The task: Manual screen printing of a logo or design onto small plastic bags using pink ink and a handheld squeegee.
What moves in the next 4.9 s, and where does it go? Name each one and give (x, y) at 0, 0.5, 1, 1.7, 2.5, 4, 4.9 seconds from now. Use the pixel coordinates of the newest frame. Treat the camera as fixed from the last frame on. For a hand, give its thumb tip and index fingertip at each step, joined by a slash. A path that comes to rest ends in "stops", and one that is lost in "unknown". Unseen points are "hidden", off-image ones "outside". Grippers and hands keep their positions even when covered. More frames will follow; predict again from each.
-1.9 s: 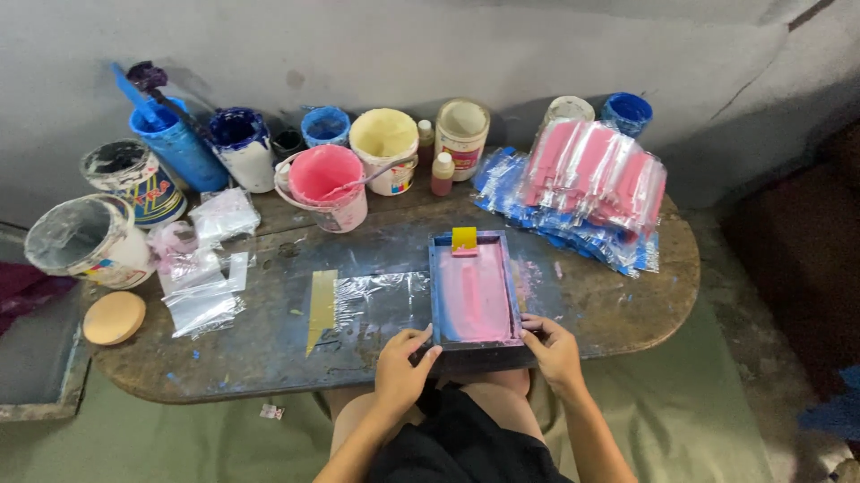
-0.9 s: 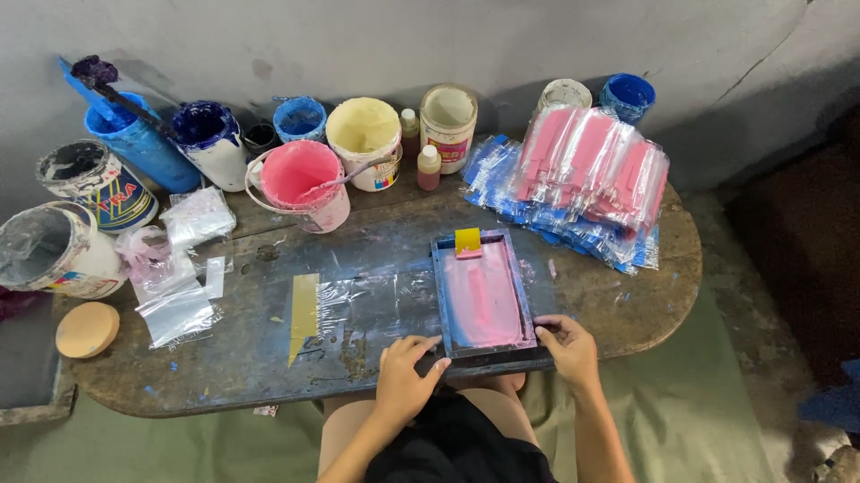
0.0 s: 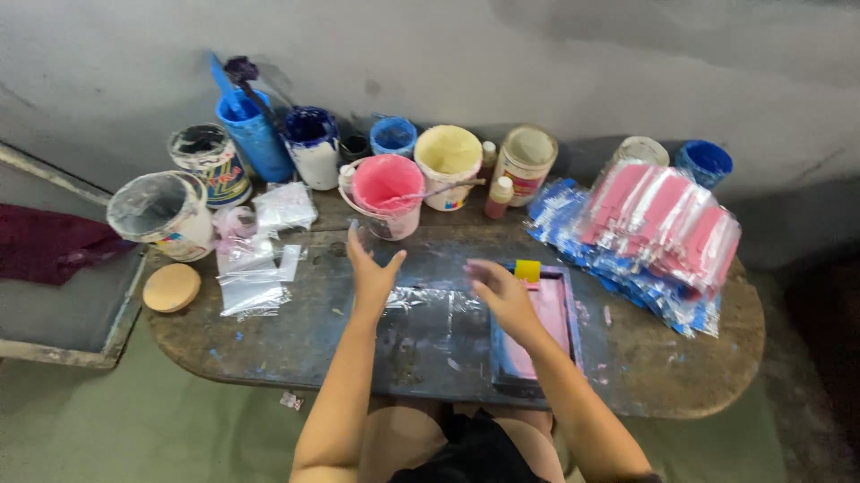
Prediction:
pink ink bucket: (388, 196) (391, 200) (420, 222) (448, 244) (447, 239) (454, 239) (457, 237)
long ink-coated stirring stick: (433, 192) (425, 203) (437, 259) (479, 285) (521, 279) (544, 284) (627, 318)
left hand: (403, 254)/(351, 225) (421, 233)/(359, 213) (442, 251)/(390, 206) (459, 270)/(417, 209) (464, 270)/(421, 208) (468, 264)/(424, 210) (471, 263)/(432, 209)
right hand: (470, 283)/(470, 264) (423, 230)/(420, 205) (455, 279)/(469, 241) (485, 306)/(479, 300) (577, 301)/(556, 299) (590, 306)/(586, 294) (694, 347)/(680, 341)

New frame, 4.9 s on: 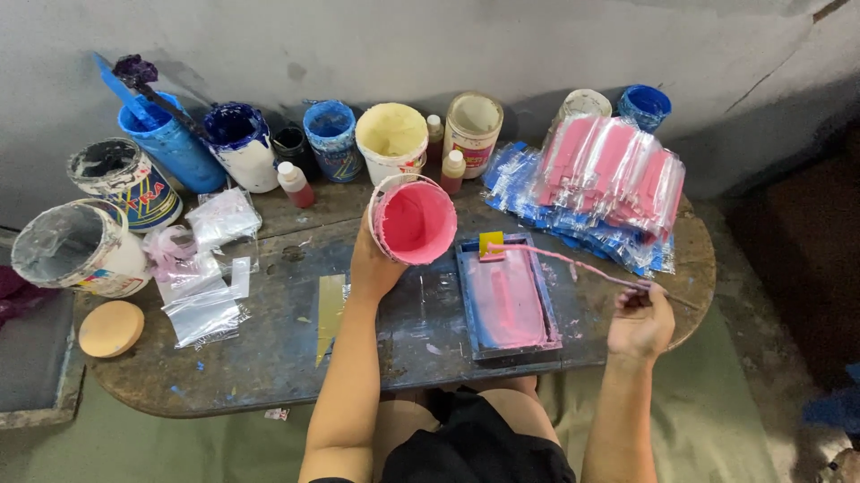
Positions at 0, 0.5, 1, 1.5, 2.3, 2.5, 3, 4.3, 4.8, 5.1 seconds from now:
pink ink bucket: (413, 221) (413, 221) (413, 221) (413, 221) (413, 221) (414, 222) (414, 221) (414, 225) (379, 213) (330, 200)
long ink-coated stirring stick: (593, 270) (601, 286) (600, 288) (598, 287) (601, 287) (606, 288) (607, 289) (603, 277) (440, 227) (383, 182)
left hand: (433, 244)/(382, 195) (422, 237)/(388, 200) (428, 240)/(382, 195) (432, 242)/(379, 194) (432, 240)/(382, 192) (428, 238)/(383, 194) (433, 238)/(385, 192) (430, 243)/(388, 199) (396, 246)/(345, 206) (372, 231)/(302, 211)
right hand: (656, 286)/(643, 283) (656, 292)/(645, 296) (653, 293)/(646, 297) (649, 290)/(638, 294) (655, 290)/(641, 295) (659, 292)/(646, 296) (662, 291)/(647, 297) (664, 289)/(657, 295) (458, 226)/(456, 210) (457, 240)/(452, 221)

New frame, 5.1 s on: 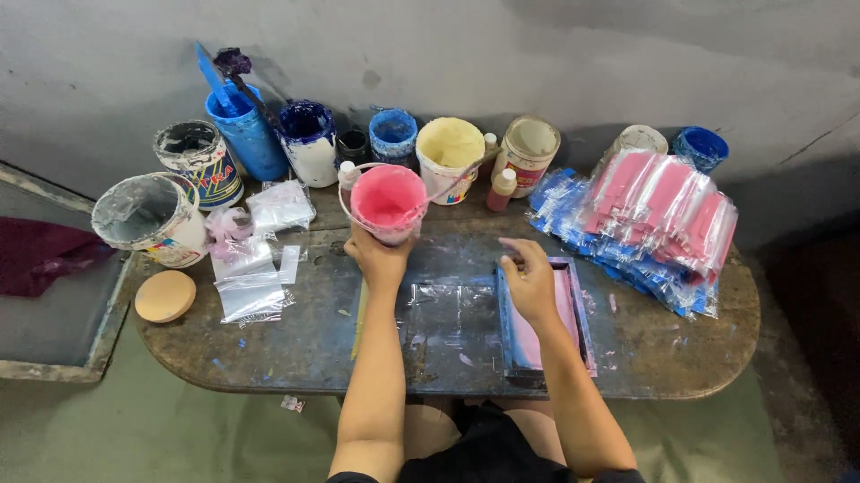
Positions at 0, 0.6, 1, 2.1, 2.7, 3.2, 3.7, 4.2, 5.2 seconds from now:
small yellow squeegee: (539, 266) (539, 266) (532, 267) (544, 299) (552, 356) (561, 272) (564, 328) (567, 320) (510, 261)
long ink-coated stirring stick: (441, 192) (441, 175) (454, 173) stops
left hand: (421, 237)/(360, 210) (414, 236)/(400, 234) (508, 325)/(510, 272) (516, 343)/(509, 277) (517, 342)/(508, 277) (518, 344)/(508, 278) (518, 340)/(507, 277) (517, 341)/(509, 278) (492, 296)/(492, 262)
right hand: (505, 257)/(503, 237) (570, 252)/(558, 245) (531, 266)/(530, 258) (544, 306)/(533, 300) (556, 356)/(540, 349) (559, 269)/(555, 266) (569, 333)/(556, 330) (566, 309)/(558, 306) (557, 320)/(552, 311)

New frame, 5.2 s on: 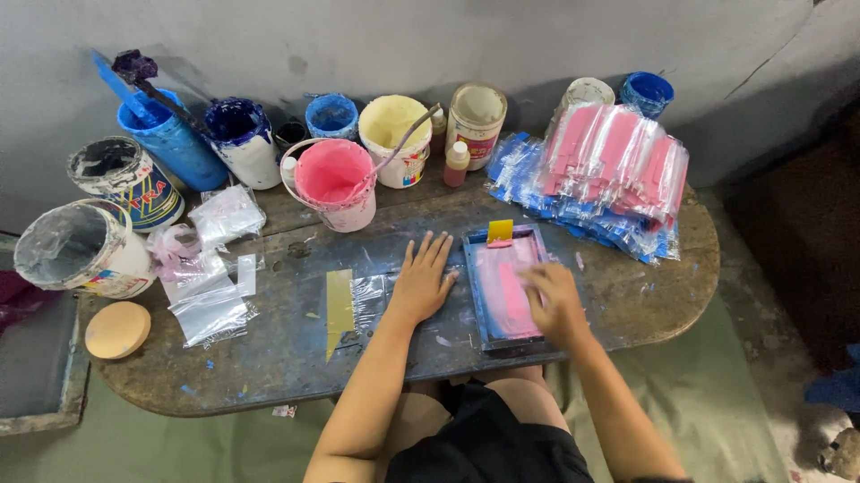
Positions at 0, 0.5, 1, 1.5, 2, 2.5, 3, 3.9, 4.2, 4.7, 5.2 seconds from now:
blue screen printing frame with pink mesh: (509, 287) (511, 286) (522, 284) (559, 276) (486, 288) (463, 293) stops
small yellow squeegee: (500, 232) (500, 232) (500, 232) (500, 232) (500, 232) (500, 232) (500, 232) (500, 232) (452, 236) (454, 261) (467, 326)
left hand: (456, 273)/(451, 239) (465, 281)/(453, 243) (467, 282)/(453, 242) (454, 267)/(445, 234) (425, 247)/(424, 236) (412, 241)/(408, 239) (422, 254)/(415, 238) (421, 257)/(418, 235) stops
right hand: (522, 286)/(517, 279) (508, 348)/(510, 334) (519, 345)/(524, 334) (555, 342)/(562, 329) (485, 354)/(484, 342) (458, 354)/(460, 347) (463, 351)/(464, 346) (483, 293)/(475, 276) (462, 230)/(452, 216) (463, 261)/(455, 261) (481, 328)/(471, 327)

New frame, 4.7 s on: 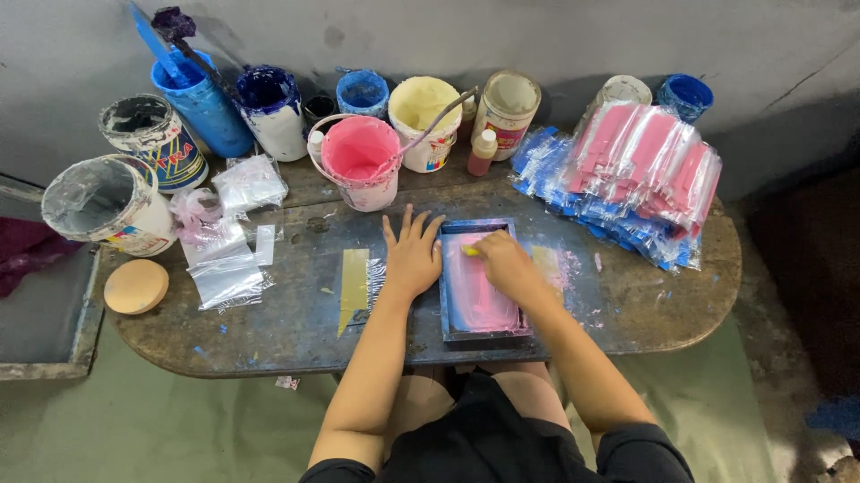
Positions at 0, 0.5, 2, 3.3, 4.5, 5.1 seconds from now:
small yellow squeegee: (472, 251) (480, 317) (492, 291) (480, 254) (483, 220) (483, 220)
right hand: (480, 252)/(473, 252) (493, 320)/(483, 318) (501, 291)/(490, 297) (497, 250)/(484, 247) (475, 346)/(474, 327) (479, 341)/(484, 330)

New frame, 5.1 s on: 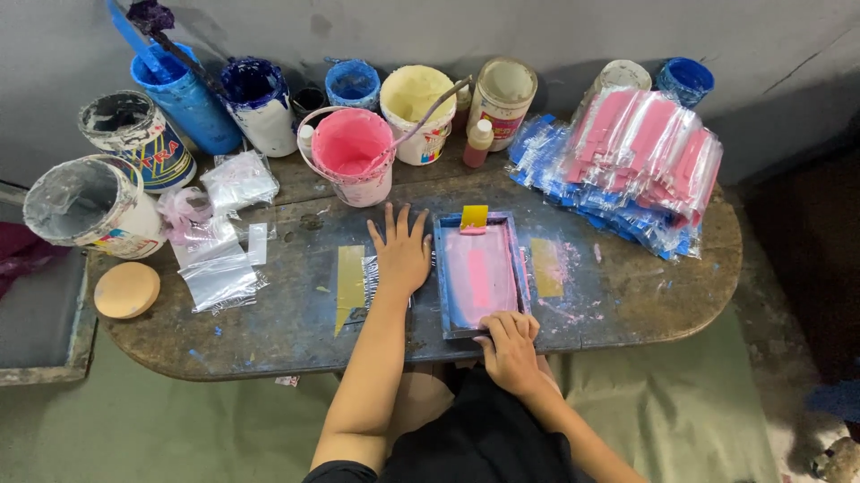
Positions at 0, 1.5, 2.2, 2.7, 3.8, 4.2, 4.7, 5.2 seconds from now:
blue screen printing frame with pink mesh: (481, 274) (493, 270) (535, 261) (543, 252) (493, 263) (431, 269) stops
left hand: (428, 234)/(425, 212) (430, 238)/(426, 214) (417, 253)/(414, 242) (382, 288)/(377, 263) (398, 290)/(390, 272) (403, 308)/(385, 290) (393, 309)/(380, 294) (393, 309)/(382, 293)
right hand: (476, 336)/(481, 325) (501, 340)/(506, 327) (533, 326)/(541, 315) (538, 315)/(546, 305) (489, 333)/(491, 316) (422, 336)/(427, 324) stops

